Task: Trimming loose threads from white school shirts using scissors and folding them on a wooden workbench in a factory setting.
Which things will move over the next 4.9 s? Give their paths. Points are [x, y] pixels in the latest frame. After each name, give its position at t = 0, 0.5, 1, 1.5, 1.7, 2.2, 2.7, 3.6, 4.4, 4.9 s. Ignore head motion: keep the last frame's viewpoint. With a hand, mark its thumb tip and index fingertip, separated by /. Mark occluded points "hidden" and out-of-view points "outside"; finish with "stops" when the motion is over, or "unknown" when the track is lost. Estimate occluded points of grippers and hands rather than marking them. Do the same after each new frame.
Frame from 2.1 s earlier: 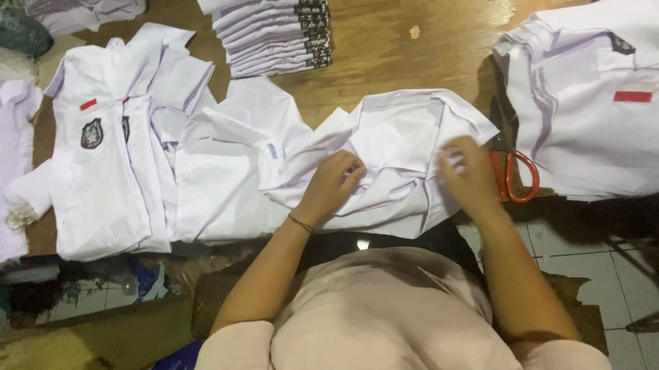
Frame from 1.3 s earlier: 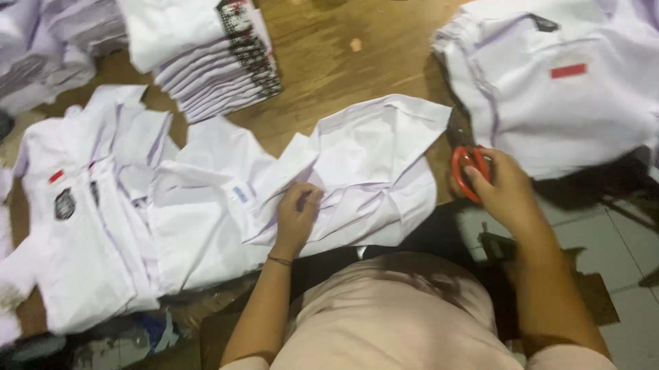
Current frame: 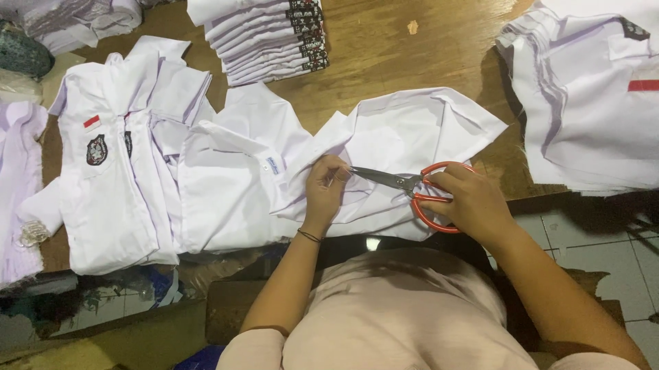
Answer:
red-handled scissors: [411, 184] [414, 188] [475, 176] [495, 186] [496, 182] [493, 180] [499, 168] [540, 114] [612, 114] [614, 111]
white school shirt: [366, 166] [367, 166] [367, 177] [367, 177] [367, 177] [362, 178] [363, 178] [363, 172] [351, 148] [354, 148]
left hand: [348, 166]/[347, 168] [345, 165]/[344, 167] [364, 104]/[358, 102] [350, 104]/[371, 84] [363, 176]/[364, 170] [341, 189]/[340, 189] [329, 181]/[327, 181] [266, 166]/[263, 138] [190, 97]/[204, 52] [201, 90]/[209, 51]
right hand: [422, 207]/[428, 182] [426, 207]/[432, 185] [469, 200]/[477, 180] [487, 202]/[492, 191] [488, 198]/[491, 189] [480, 195]/[475, 188] [472, 179]/[479, 174] [495, 150]/[524, 111] [545, 147]/[577, 122] [540, 146]/[546, 124]

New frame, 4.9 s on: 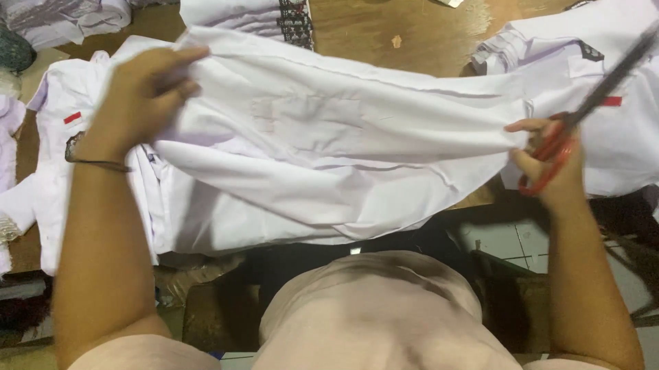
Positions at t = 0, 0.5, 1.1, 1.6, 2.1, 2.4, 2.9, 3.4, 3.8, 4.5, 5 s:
red-handled scissors: [571, 121] [477, 182] [510, 177] [515, 181] [514, 186] [466, 200] [439, 223] [454, 218] [472, 219] [490, 221] [457, 212]
white school shirt: [340, 149] [332, 175] [333, 172] [333, 171] [340, 175] [333, 180] [331, 175] [322, 176] [322, 178] [303, 180] [306, 180]
left hand: [193, 87]/[203, 51] [377, 187]/[388, 166] [362, 188]/[364, 190] [347, 187]/[357, 191] [230, 124]/[196, 103] [370, 145]/[364, 112] [482, 189]/[480, 145] [433, 167]/[437, 166] [465, 200]/[457, 164] [411, 143]/[412, 145] [422, 161]/[425, 160]
right hand: [510, 153]/[515, 132] [434, 199]/[467, 183] [466, 198]/[491, 190] [472, 203]/[497, 195] [474, 204]/[498, 198] [436, 221]/[449, 211] [417, 240]/[425, 236] [425, 237]/[438, 229] [437, 232]/[448, 232] [464, 224]/[472, 219] [441, 229]/[457, 229]

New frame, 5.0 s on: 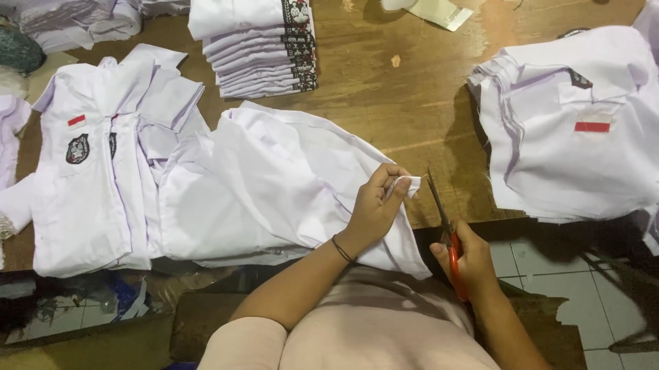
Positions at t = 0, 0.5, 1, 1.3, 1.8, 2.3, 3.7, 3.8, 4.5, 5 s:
red-handled scissors: [447, 228] [442, 230] [438, 230] [437, 229] [435, 229] [433, 229] [431, 134] [429, 131] [423, 129] [423, 129]
white school shirt: [299, 190] [300, 189] [299, 186] [297, 187] [295, 183] [293, 182] [326, 193] [324, 192] [317, 195] [318, 195]
left hand: [412, 177]/[415, 176] [418, 185]/[424, 184] [420, 189]/[425, 187] [418, 189]/[425, 186] [414, 188]/[421, 188] [415, 188]/[422, 185] [242, 178]/[236, 137] [240, 184]/[230, 137] [225, 208]/[216, 150] [217, 225]/[220, 171]
right hand: [431, 244]/[447, 245] [429, 242]/[441, 250] [430, 243]/[431, 252] [431, 247]/[428, 254] [430, 249]/[427, 252] [434, 252]/[423, 256] [430, 149]/[447, 141] [429, 148]/[447, 138] [351, 156]/[347, 145] [273, 153]/[275, 152]

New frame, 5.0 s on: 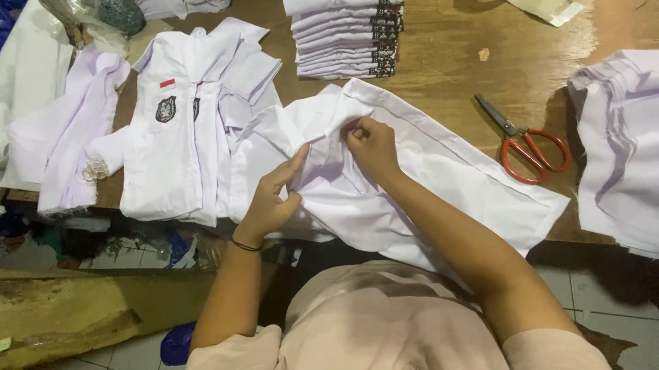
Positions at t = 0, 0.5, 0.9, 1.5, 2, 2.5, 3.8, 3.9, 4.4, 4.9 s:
red-handled scissors: [512, 132] [512, 132] [512, 132] [512, 132] [512, 132] [512, 132] [469, 176] [450, 182] [438, 183] [433, 182]
white school shirt: [391, 183] [390, 183] [388, 185] [384, 194] stops
left hand: [294, 196]/[307, 145] [282, 192]/[282, 135] [283, 186]/[280, 129] [374, 169]/[368, 159] [365, 165]/[366, 168] [360, 163]/[363, 170] [362, 158]/[368, 162] [363, 158]/[369, 163] stops
right hand: [349, 136]/[351, 134] [453, 85]/[442, 99] [372, 138]/[374, 130] [377, 153]/[376, 138] [375, 154]/[384, 147] [396, 140]/[395, 130] [485, 199]/[503, 175] [470, 202]/[491, 186] [451, 198]/[481, 194] [446, 197]/[478, 196]

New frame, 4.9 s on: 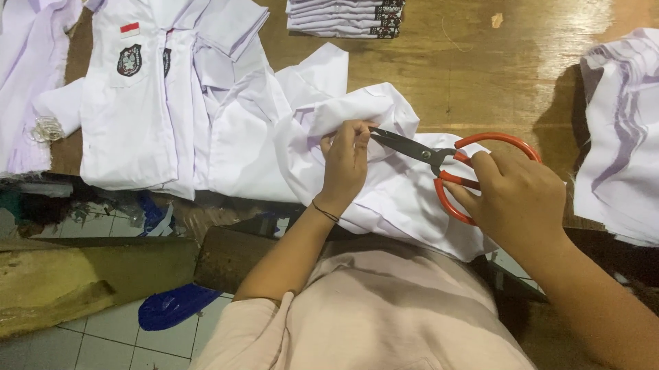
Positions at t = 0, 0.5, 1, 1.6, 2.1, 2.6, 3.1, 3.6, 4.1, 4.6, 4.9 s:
red-handled scissors: [437, 158] [434, 160] [437, 157] [516, 109] [509, 106] [506, 106] [510, 87] stops
white school shirt: [381, 173] [380, 172] [379, 172] [388, 168] [386, 168] [389, 171] [391, 163] [396, 165] [430, 143] [438, 152] [438, 157]
left hand: [363, 132]/[368, 138] [363, 132]/[368, 137] [359, 129]/[364, 136] [365, 205]/[362, 196] [316, 148]/[279, 111] [353, 179]/[355, 139] [305, 145]/[305, 130] [279, 154]/[303, 158] [270, 145]/[256, 86] [312, 138]/[314, 107] [411, 191]/[425, 183]
right hand: [448, 175]/[485, 176] [447, 172]/[481, 177] [449, 175]/[483, 168] [520, 130]/[541, 118] [512, 125]/[532, 118] [506, 124]/[527, 119] [503, 139]/[520, 125] [517, 151]/[523, 159] [614, 75]/[624, 83] [525, 141]/[524, 136] [462, 184]/[458, 175]

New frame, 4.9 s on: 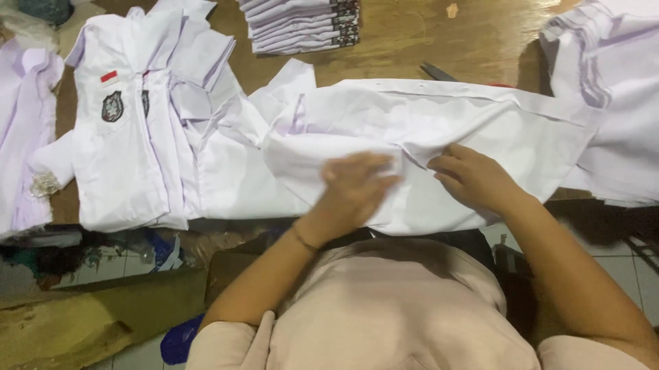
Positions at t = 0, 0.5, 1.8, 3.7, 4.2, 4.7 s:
white school shirt: [412, 154] [407, 154] [403, 147] [373, 148] [375, 182] [380, 176]
left hand: [384, 192]/[396, 182] [421, 199]/[424, 171] [303, 190]/[295, 154] [107, 106]/[98, 110] [244, 196]/[247, 175] [173, 150]/[164, 152]
right hand: [439, 176]/[434, 168] [451, 168]/[453, 168] [505, 183]/[507, 184] unknown

